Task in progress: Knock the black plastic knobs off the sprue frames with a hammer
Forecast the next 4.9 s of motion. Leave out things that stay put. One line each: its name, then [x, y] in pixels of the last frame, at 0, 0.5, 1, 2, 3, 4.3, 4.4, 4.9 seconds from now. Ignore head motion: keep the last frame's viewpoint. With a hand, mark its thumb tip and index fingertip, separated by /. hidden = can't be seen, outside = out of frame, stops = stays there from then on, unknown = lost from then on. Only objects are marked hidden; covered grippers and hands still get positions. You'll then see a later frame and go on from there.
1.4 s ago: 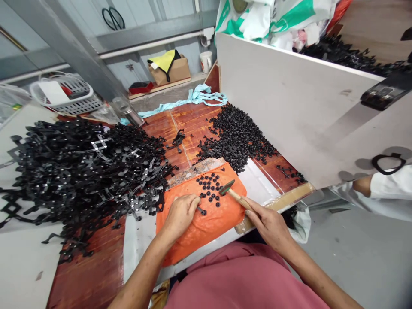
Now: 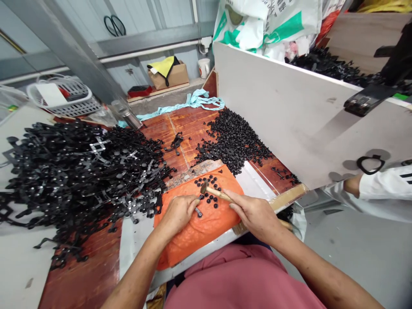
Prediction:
wooden-handled hammer with green head: [227, 197] [221, 198] [226, 191] [233, 199] [222, 202] [195, 207] [207, 200] [242, 194]
black plastic lattice frame with knobs: [197, 209] [197, 208] [198, 207] [198, 208] [197, 210] [175, 246] [178, 240] [193, 224]
left hand: [198, 199]/[195, 211] [198, 200]/[195, 211] [199, 199]/[196, 211] [198, 200]/[193, 213] [199, 200]/[196, 212] [175, 232]/[179, 245] [178, 226]/[182, 239] [191, 214]/[193, 224]
right hand: [233, 205]/[223, 190] [232, 206]/[222, 191] [232, 201]/[223, 184] [241, 209]/[233, 195] [229, 209]/[220, 195] [203, 207]/[204, 206] [213, 204]/[209, 198] [247, 204]/[242, 196]

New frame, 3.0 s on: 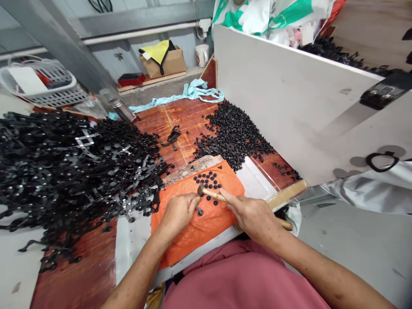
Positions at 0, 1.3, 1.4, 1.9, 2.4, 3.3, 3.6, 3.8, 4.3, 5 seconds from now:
wooden-handled hammer with green head: [223, 199] [195, 204] [208, 197] [243, 191] stops
black plastic lattice frame with knobs: [197, 207] [174, 246] [178, 239] [193, 222] [196, 220] [205, 210] stops
left hand: [198, 197]/[196, 209] [174, 231]/[178, 244] [178, 226]/[181, 238] [191, 212]/[193, 222] [193, 212]/[195, 220] [203, 202]/[200, 213] [204, 201]/[201, 213] [204, 201]/[201, 213] [203, 202]/[199, 214] [205, 201]/[204, 212]
right hand: [230, 206]/[221, 192] [204, 204]/[204, 203] [214, 202]/[210, 195] [248, 201]/[242, 193] [249, 200]/[244, 192] [249, 201]/[243, 193] [249, 201]/[243, 193] stops

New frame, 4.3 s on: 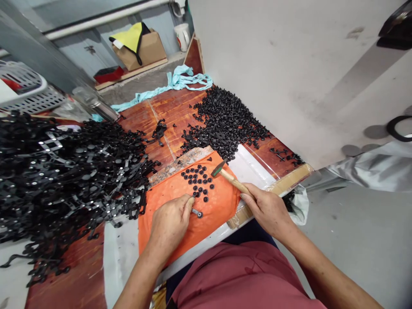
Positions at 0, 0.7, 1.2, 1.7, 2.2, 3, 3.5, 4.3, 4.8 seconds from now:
wooden-handled hammer with green head: [236, 183] [237, 184] [236, 184] [236, 184] [236, 194] [230, 205] [233, 202] [197, 204] [174, 218]
black plastic lattice frame with knobs: [194, 209] [192, 209] [201, 215] [201, 215] [201, 214] [204, 214] [204, 216] [181, 248] [147, 267]
left hand: [191, 200]/[188, 213] [192, 199]/[193, 211] [198, 205]/[196, 218] [199, 205]/[197, 217] [199, 205]/[199, 216] [201, 205]/[200, 214] [200, 207]/[199, 215] [180, 232]/[184, 249] [145, 250]/[155, 264]
right hand: [244, 194]/[237, 187] [244, 195]/[238, 190] [244, 195]/[237, 189] [244, 195]/[237, 189] [251, 205]/[237, 189] [247, 215]/[232, 196] [249, 213]/[234, 194] [211, 201]/[211, 204] [187, 214]/[189, 217]

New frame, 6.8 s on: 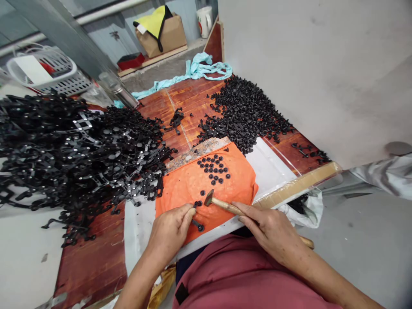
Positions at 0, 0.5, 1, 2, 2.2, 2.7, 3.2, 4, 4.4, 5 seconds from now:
wooden-handled hammer with green head: [232, 208] [229, 208] [229, 208] [226, 206] [223, 208] [223, 198] [221, 191] [228, 198] [236, 204] [234, 199]
black plastic lattice frame with knobs: [194, 220] [193, 219] [193, 220] [192, 218] [192, 219] [195, 222] [198, 217] [186, 209] [193, 208] [197, 208]
left hand: [193, 210]/[193, 223] [194, 210]/[190, 222] [195, 209]/[187, 223] [195, 208]/[188, 222] [195, 208]/[189, 222] [198, 211]/[193, 227] [177, 215]/[175, 202] [186, 192]/[189, 193] [192, 191]/[196, 195] [192, 195]/[196, 194]
right hand: [243, 216]/[232, 204] [238, 217]/[226, 204] [238, 216]/[227, 205] [239, 215]/[226, 197] [237, 216]/[225, 198] [229, 211]/[216, 194] [216, 218]/[220, 217] [229, 218]/[231, 221] [245, 217]/[237, 209] [246, 212]/[234, 197]

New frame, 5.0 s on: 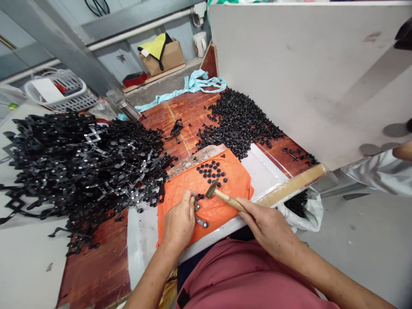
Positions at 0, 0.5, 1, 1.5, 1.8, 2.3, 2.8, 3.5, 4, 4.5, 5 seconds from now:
wooden-handled hammer with green head: [231, 202] [224, 197] [225, 199] [226, 199] [225, 200] [226, 195] [226, 200] [215, 193] [230, 190] [248, 188] [249, 190]
black plastic lattice frame with knobs: [197, 212] [197, 214] [196, 214] [197, 213] [197, 213] [197, 212] [197, 213] [201, 221] [211, 211] [201, 191] [207, 191]
left hand: [192, 199]/[196, 198] [191, 199]/[193, 196] [193, 198]/[194, 196] [191, 199]/[193, 198] [192, 199]/[193, 198] [192, 198]/[193, 197] [192, 198]/[193, 198] [203, 202]/[203, 215] [207, 214]/[211, 202] [204, 185]/[200, 185] [212, 184]/[206, 185]
right hand: [242, 213]/[231, 200] [238, 208]/[225, 191] [240, 208]/[226, 192] [241, 208]/[227, 191] [243, 210]/[227, 191] [245, 208]/[229, 187] [243, 208]/[226, 192] [217, 214]/[219, 214] [222, 216]/[222, 212] [249, 204]/[242, 192] [254, 205]/[246, 193]

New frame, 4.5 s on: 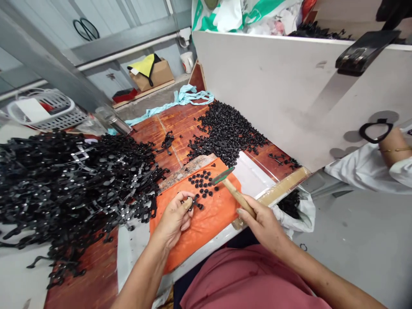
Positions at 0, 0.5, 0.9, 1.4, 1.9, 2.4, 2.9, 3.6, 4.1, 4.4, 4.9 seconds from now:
wooden-handled hammer with green head: [238, 195] [239, 197] [228, 195] [223, 199] [223, 199] [245, 186] [247, 180] [246, 183] [245, 182] stops
black plastic lattice frame with knobs: [192, 203] [198, 202] [197, 202] [197, 202] [197, 202] [186, 204] [180, 205] hidden hidden hidden hidden
left hand: [194, 196]/[192, 196] [203, 195]/[198, 195] [203, 193]/[198, 193] [203, 193]/[196, 197] [204, 193]/[197, 197] [185, 198]/[186, 195] [177, 195]/[180, 195] [141, 160]/[144, 163] [104, 119]/[100, 121] [203, 139]/[209, 138] [220, 143]/[226, 144]
right hand: [239, 211]/[233, 199] [244, 211]/[236, 200] [240, 207]/[229, 190] [238, 208]/[224, 192] [239, 209]/[224, 193] [252, 197]/[245, 182] [251, 190]/[247, 180] [251, 190]/[244, 181] [251, 191]/[241, 179] stops

